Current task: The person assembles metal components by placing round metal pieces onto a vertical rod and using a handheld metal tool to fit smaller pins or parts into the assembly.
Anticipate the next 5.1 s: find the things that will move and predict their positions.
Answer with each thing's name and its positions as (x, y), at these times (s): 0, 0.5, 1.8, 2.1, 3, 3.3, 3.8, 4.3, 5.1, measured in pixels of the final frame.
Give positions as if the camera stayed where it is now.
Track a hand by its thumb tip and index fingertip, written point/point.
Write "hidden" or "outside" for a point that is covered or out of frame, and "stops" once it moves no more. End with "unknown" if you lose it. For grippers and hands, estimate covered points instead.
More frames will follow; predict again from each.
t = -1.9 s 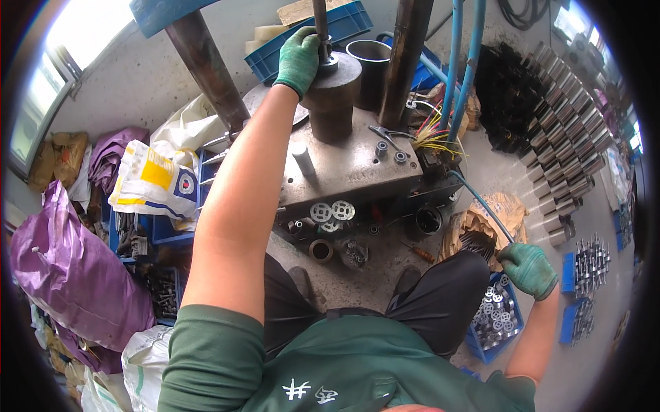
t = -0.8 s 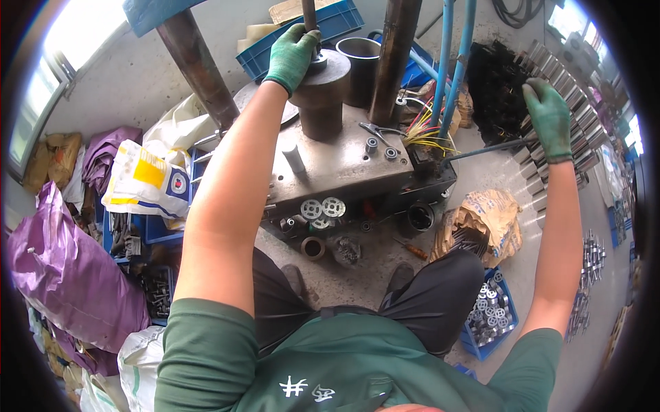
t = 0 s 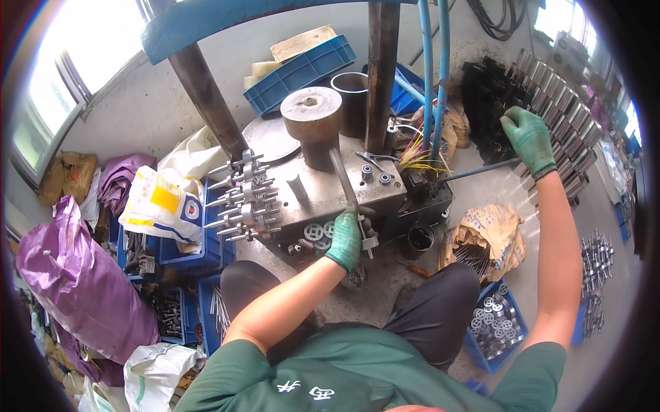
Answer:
blue press lever with ball knob: (480, 170) (484, 189) (488, 206) stops
thin steel shaft: hidden hidden hidden hidden hidden hidden (203, 297) (296, 216) (373, 228)
small ball bearing: (385, 178) (385, 178) (385, 178) (385, 178) (376, 171) (380, 171) (380, 172) (379, 183) (368, 201)
left hand: (352, 199)/(368, 212) (350, 212)/(364, 223) (180, 213)/(184, 209) (217, 314)/(211, 314) (244, 319)/(231, 322) (231, 323)/(225, 323) (213, 308)/(218, 306) (296, 223)/(303, 197) (369, 251)/(376, 238)
right hand: (505, 118)/(508, 118) (511, 161)/(513, 156) (388, 239)/(380, 231) (396, 185)/(391, 174) (386, 171)/(383, 161) (386, 166)/(385, 156) (391, 175)/(388, 167) (386, 190)/(381, 174) (377, 193)/(368, 192)

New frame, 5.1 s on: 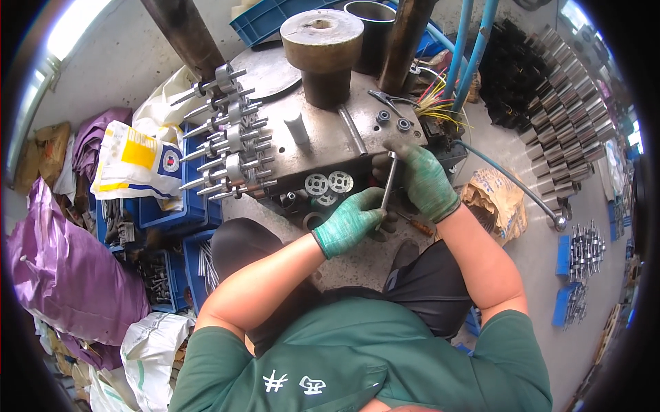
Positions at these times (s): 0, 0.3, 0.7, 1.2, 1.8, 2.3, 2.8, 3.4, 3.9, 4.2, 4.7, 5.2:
thin steel shaft: (389, 184) (385, 181) (381, 173) (377, 159) (364, 151) (381, 176) hidden hidden hidden hidden hidden (407, 199)
small ball bearing: (394, 154) (390, 153) (381, 166) (373, 157) hidden hidden hidden hidden hidden hidden hidden (407, 181)
round perforated metal rotor: hidden hidden hidden hidden hidden hidden (359, 192) (391, 187) (382, 201) (379, 216) (403, 184) (403, 151)
round perforated metal rotor: (340, 182) (340, 182) (340, 182) (340, 182) hidden hidden (351, 192) (372, 183) (365, 203) (362, 215) (370, 212) (369, 173)
left hand: (385, 212)/(390, 196) (381, 211)/(388, 194) (377, 208)/(383, 192) (346, 202)/(342, 204) (319, 172)/(332, 173) (319, 171)/(326, 172) (314, 170)/(327, 176) (312, 178)/(327, 184) (297, 191)/(312, 194) (362, 209)/(369, 204) (374, 201)/(369, 202) (383, 194)/(385, 187)
right hand: (401, 144)/(387, 141) (395, 147)/(381, 147) (383, 157)/(368, 161) (381, 168)/(374, 153) (342, 182)/(344, 178) (340, 189)/(340, 180) (350, 206)/(362, 185) (381, 199)/(381, 183) (369, 219)/(375, 195) (371, 234)/(367, 197) (395, 194)/(404, 179) (411, 157)/(404, 137)

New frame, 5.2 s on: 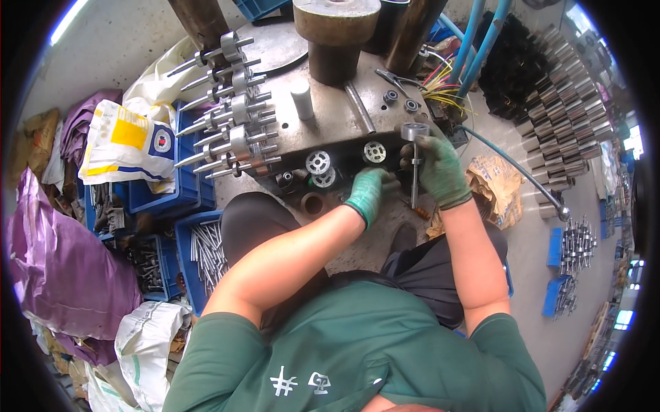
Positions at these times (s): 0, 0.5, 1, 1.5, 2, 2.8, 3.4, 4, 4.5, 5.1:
blue press lever with ball knob: (516, 167) (516, 167) (516, 167) (516, 167) (516, 167) (522, 120) (512, 156) (502, 174) (499, 172) (528, 132)
steel pressing tube: (360, 107) (360, 107) (358, 107) (360, 110) (402, 101) outside outside outside outside outside
thin steel shaft: (415, 180) (398, 173) (393, 158) (391, 158) (381, 153) outside outside outside outside outside
small ball bearing: (416, 162) (396, 163) (384, 138) (382, 138) (385, 138) outside outside outside outside outside
round perforated metal rotor: (415, 131) (414, 84) outside outside outside stops
left hand: (386, 175)/(388, 168) (402, 186)/(406, 183) (396, 158)/(399, 156) (394, 154)/(395, 153) (388, 152)/(386, 130) outside outside outside outside outside
right hand: (421, 137)/(413, 118) (403, 96)/(414, 71) (354, 7)/outside outside (540, 184)/(539, 164) (542, 66)/(549, 62) (527, 196)/(525, 178) (507, 232)/(509, 231) (505, 231)/(511, 234) (568, 98)/(573, 88)

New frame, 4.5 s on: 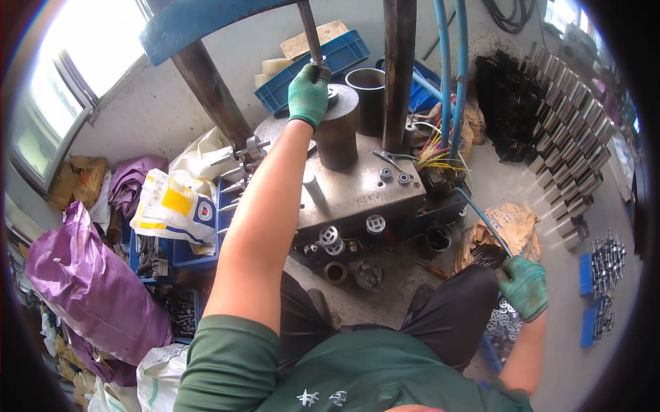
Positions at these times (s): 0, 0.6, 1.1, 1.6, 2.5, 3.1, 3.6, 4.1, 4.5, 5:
blue press lever with ball knob: (485, 220) (502, 175) (493, 212) (488, 220) (488, 218) (489, 204) (496, 158) (497, 171) (500, 190) (488, 197)
steel pressing tube: (309, 29) (314, 37) (319, 41) (318, 44) (315, 47) (311, 46) (315, 42) (352, 167) (350, 187) (354, 189)
thin steel shaft: (320, 71) (323, 73) (327, 70) (325, 72) hidden hidden hidden (377, 230) (371, 231) (310, 196)
small ball bearing: (318, 61) (320, 64) (324, 63) (323, 67) hidden hidden hidden (372, 218) (364, 214) hidden
round perforated metal rotor: (331, 96) (331, 96) (331, 96) (331, 96) (331, 96) (331, 96) (330, 96) (379, 239) (370, 234) (346, 215)
left hand: (327, 71)/(325, 72) (329, 71)/(329, 71) (332, 72)/(331, 72) (332, 73)/(327, 74) (328, 70)/(328, 77) (325, 69)/(325, 70) (327, 72)/(328, 69) (366, 200)/(381, 210) (363, 204)/(376, 212) (351, 213)/(354, 205)
right hand: (499, 274)/(507, 275) (533, 125)/(538, 110) (517, 255)/(515, 242) (501, 274)/(507, 273) (510, 266)/(508, 260) (525, 214)/(524, 204) (509, 89)/(514, 87) (520, 120)/(522, 115) (531, 170)/(533, 163) (516, 204)/(515, 191)

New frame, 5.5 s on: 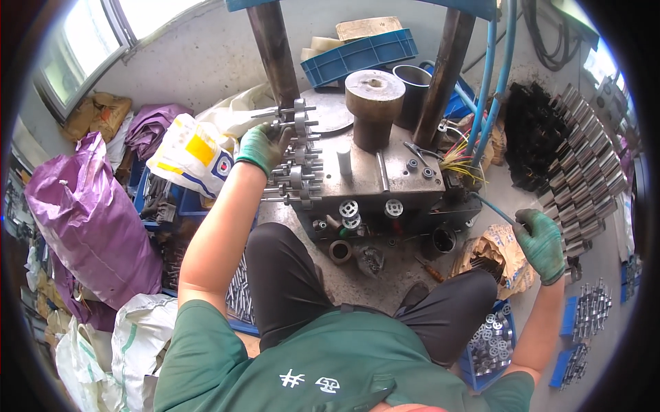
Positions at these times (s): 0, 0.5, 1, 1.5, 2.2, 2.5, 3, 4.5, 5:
blue press lever with ball knob: (497, 210) (513, 221) stops
round perforated metal rotor: (394, 208) (394, 208) (394, 208) (394, 208) (394, 208) (394, 208) (394, 208) (405, 218) (424, 220)
thin steel shaft: hidden hidden hidden hidden (241, 193) (402, 197) (412, 227) (396, 227) (400, 222)
small ball bearing: (428, 172) (428, 172) hidden hidden (429, 176) (428, 181) (421, 197) (394, 220) (397, 212)
left hand: (286, 126)/(292, 127) (210, 192)/(216, 188) (253, 300)/(248, 298) (259, 298)/(250, 299) (256, 212)/(257, 185) (398, 217)/(408, 209) (406, 244)/(412, 239) (400, 241)/(405, 239) (403, 232)/(408, 232)
right hand: (521, 227)/(522, 216) (449, 190)/(444, 176) (427, 167)/(428, 157) (444, 155)/(446, 148) (437, 183)/(433, 169) (433, 190)/(430, 173) (429, 198)/(424, 185) (404, 207)/(397, 210) (418, 224)/(422, 215)

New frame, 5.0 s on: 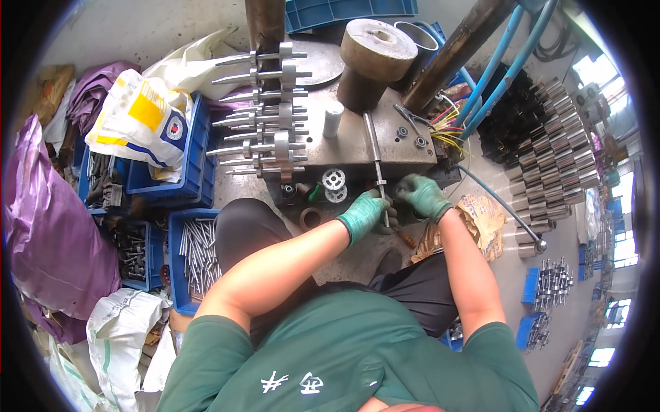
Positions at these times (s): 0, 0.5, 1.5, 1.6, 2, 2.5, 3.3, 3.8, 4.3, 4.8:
blue press lever with ball knob: (500, 201) (500, 201) (500, 201) (500, 201) (502, 195) (497, 160) (497, 191) (483, 202) stops
steel pressing tube: (371, 137) (374, 137) (377, 133) (386, 130) (310, 53) outside outside outside outside outside
round perforated metal rotor: (404, 188) (401, 49) (383, 35) stops
thin steel shaft: (382, 192) (386, 188) (384, 191) (381, 193) (394, 95) (368, 14) (377, 17) (372, 8) (379, 7) (379, 9)
small ball bearing: (381, 182) (383, 170) (383, 175) (382, 175) (382, 83) outside outside outside outside (380, 1)
left hand: (386, 204)/(389, 202) (390, 188)/(391, 185) (386, 197)/(385, 186) (384, 198)/(384, 183) (394, 92)/(389, 58) (371, 2)/outside (388, 9)/outside (386, 13)/(380, 13) stops
right hand: (398, 193)/(401, 182) (408, 59)/(409, 43) (491, 143)/(491, 130) (513, 190)/(516, 177) (529, 211)/(534, 200) (537, 127)/(537, 123) (527, 213)/(528, 195) (497, 253)/(495, 245) (489, 261)/(491, 261) (491, 260)/(494, 260)

